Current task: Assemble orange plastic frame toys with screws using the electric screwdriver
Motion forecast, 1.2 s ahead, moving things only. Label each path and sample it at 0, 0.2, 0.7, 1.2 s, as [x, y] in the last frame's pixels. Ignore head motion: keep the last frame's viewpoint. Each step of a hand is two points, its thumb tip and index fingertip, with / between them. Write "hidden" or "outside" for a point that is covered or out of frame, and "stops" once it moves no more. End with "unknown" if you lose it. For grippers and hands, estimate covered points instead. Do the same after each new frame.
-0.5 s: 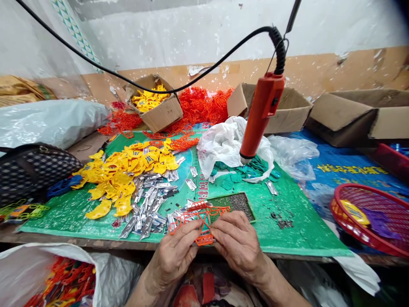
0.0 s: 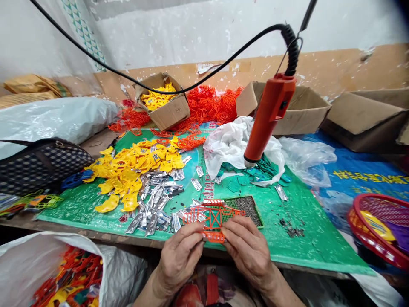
left hand: [199, 240]/[204, 239] [200, 240]/[208, 239] [202, 242]/[210, 241] [202, 241]/[213, 231]

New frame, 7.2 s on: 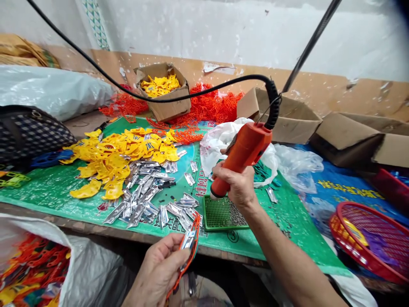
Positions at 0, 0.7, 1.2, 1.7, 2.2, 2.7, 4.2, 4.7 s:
orange plastic toy frame: [189, 247] [191, 245] [192, 244] [192, 241] [193, 240] [191, 239] [186, 232] [189, 231]
red electric screwdriver: [240, 158] [236, 161] [236, 163] [256, 154] [274, 186] [269, 183] [284, 161] [244, 166]
left hand: [195, 249]/[194, 242] [198, 246]/[202, 234] [199, 245]/[203, 236] [200, 241]/[204, 236] [201, 245]/[204, 241] [201, 244]/[204, 241] [190, 228]/[189, 225] [191, 223]/[189, 228]
right hand: [213, 169]/[219, 170] [210, 171]/[216, 169] [209, 173]/[215, 173] [223, 168]/[229, 158] [234, 203]/[240, 159] [224, 207]/[234, 163] [229, 182]/[240, 153] [215, 179]/[220, 179]

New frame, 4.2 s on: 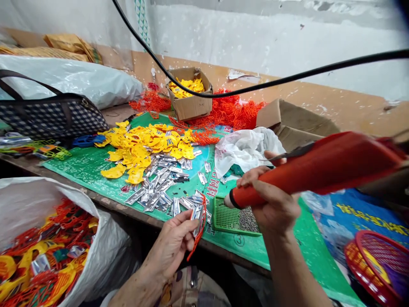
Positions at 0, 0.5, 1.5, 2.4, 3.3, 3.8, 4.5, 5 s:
orange plastic toy frame: [199, 223] [200, 223] [204, 222] [204, 222] [202, 225] [202, 225] [202, 224] [184, 221]
red electric screwdriver: [310, 171] [264, 172] [260, 171] [287, 164] [277, 186] [277, 185] [286, 188] [290, 162]
left hand: [203, 220]/[201, 218] [204, 216]/[201, 221] [210, 213]/[203, 216] [210, 215]/[209, 217] [210, 219]/[206, 219] [209, 217]/[205, 218] [213, 216]/[206, 218] [181, 203]/[184, 208]
right hand: [251, 183]/[264, 158] [233, 180]/[237, 180] [228, 180]/[233, 182] [248, 176]/[254, 160] [231, 204]/[241, 169] [223, 208]/[233, 173] [214, 214]/[218, 186] [247, 171]/[257, 166]

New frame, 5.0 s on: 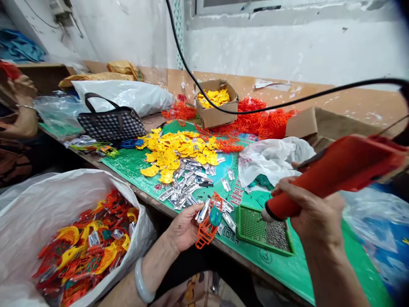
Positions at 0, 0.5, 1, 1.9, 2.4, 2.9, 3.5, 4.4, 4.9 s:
orange plastic toy frame: [210, 222] [188, 214] [179, 212] [197, 225] [193, 215] [192, 224] [193, 227] [206, 275] [210, 282]
red electric screwdriver: [332, 175] [302, 171] stops
yellow plastic toy hood: [166, 177] [166, 177] [163, 179] [199, 200] [207, 210] [221, 226] [220, 227] [208, 228] [211, 234]
left hand: [207, 205]/[210, 209] [183, 196]/[197, 205] [175, 214]/[178, 206] [195, 219]/[198, 197] [193, 231]/[203, 201] [205, 243]/[220, 219] [210, 247]/[224, 223] [206, 257]/[215, 239] [223, 249]/[225, 249]
right hand: [279, 180]/[291, 177] [238, 186]/[241, 169] [159, 182]/[164, 178] [198, 193]/[199, 187] [197, 226]/[203, 191] [215, 254]/[225, 205] [214, 254]/[222, 208] [202, 220]/[203, 221] [212, 232]/[211, 220]

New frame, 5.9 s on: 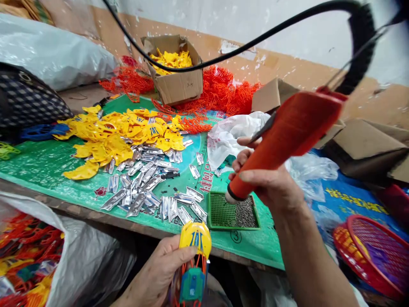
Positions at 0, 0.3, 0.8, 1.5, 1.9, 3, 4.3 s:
orange plastic toy frame: [192, 283] [196, 278] [196, 278] [196, 280] [196, 281] outside outside
red electric screwdriver: [284, 141] [297, 171] [297, 178] [297, 183] [296, 185] [308, 244] [292, 229]
yellow plastic toy hood: [196, 240] [198, 239] [197, 238] [197, 239] [197, 239] [195, 258] [195, 257]
left hand: [202, 246]/[204, 254] [202, 244]/[206, 251] [201, 244]/[204, 251] [201, 244]/[204, 252] [202, 245]/[205, 252] [203, 266]/[204, 267] [204, 266]/[205, 265]
right hand: [239, 172]/[241, 142] [246, 193]/[251, 186] [243, 198]/[247, 190] [241, 201]/[245, 199] [240, 201]/[244, 201] [210, 245]/[218, 242] [198, 248]/[211, 254]

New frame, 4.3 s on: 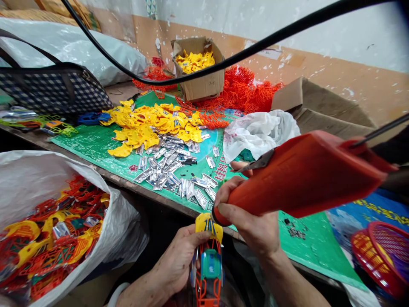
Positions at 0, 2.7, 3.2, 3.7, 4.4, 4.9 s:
orange plastic toy frame: [209, 269] hidden [210, 248] [209, 256] stops
red electric screwdriver: [297, 179] [311, 175] [333, 167] [311, 187] [309, 196] [308, 195]
yellow plastic toy hood: [209, 226] hidden [206, 217] stops
right hand: [217, 206]/[228, 211] [247, 189]/[253, 180] [262, 180]/[270, 163] [243, 207]/[259, 170] [232, 209]/[250, 179] [231, 210]/[244, 192]

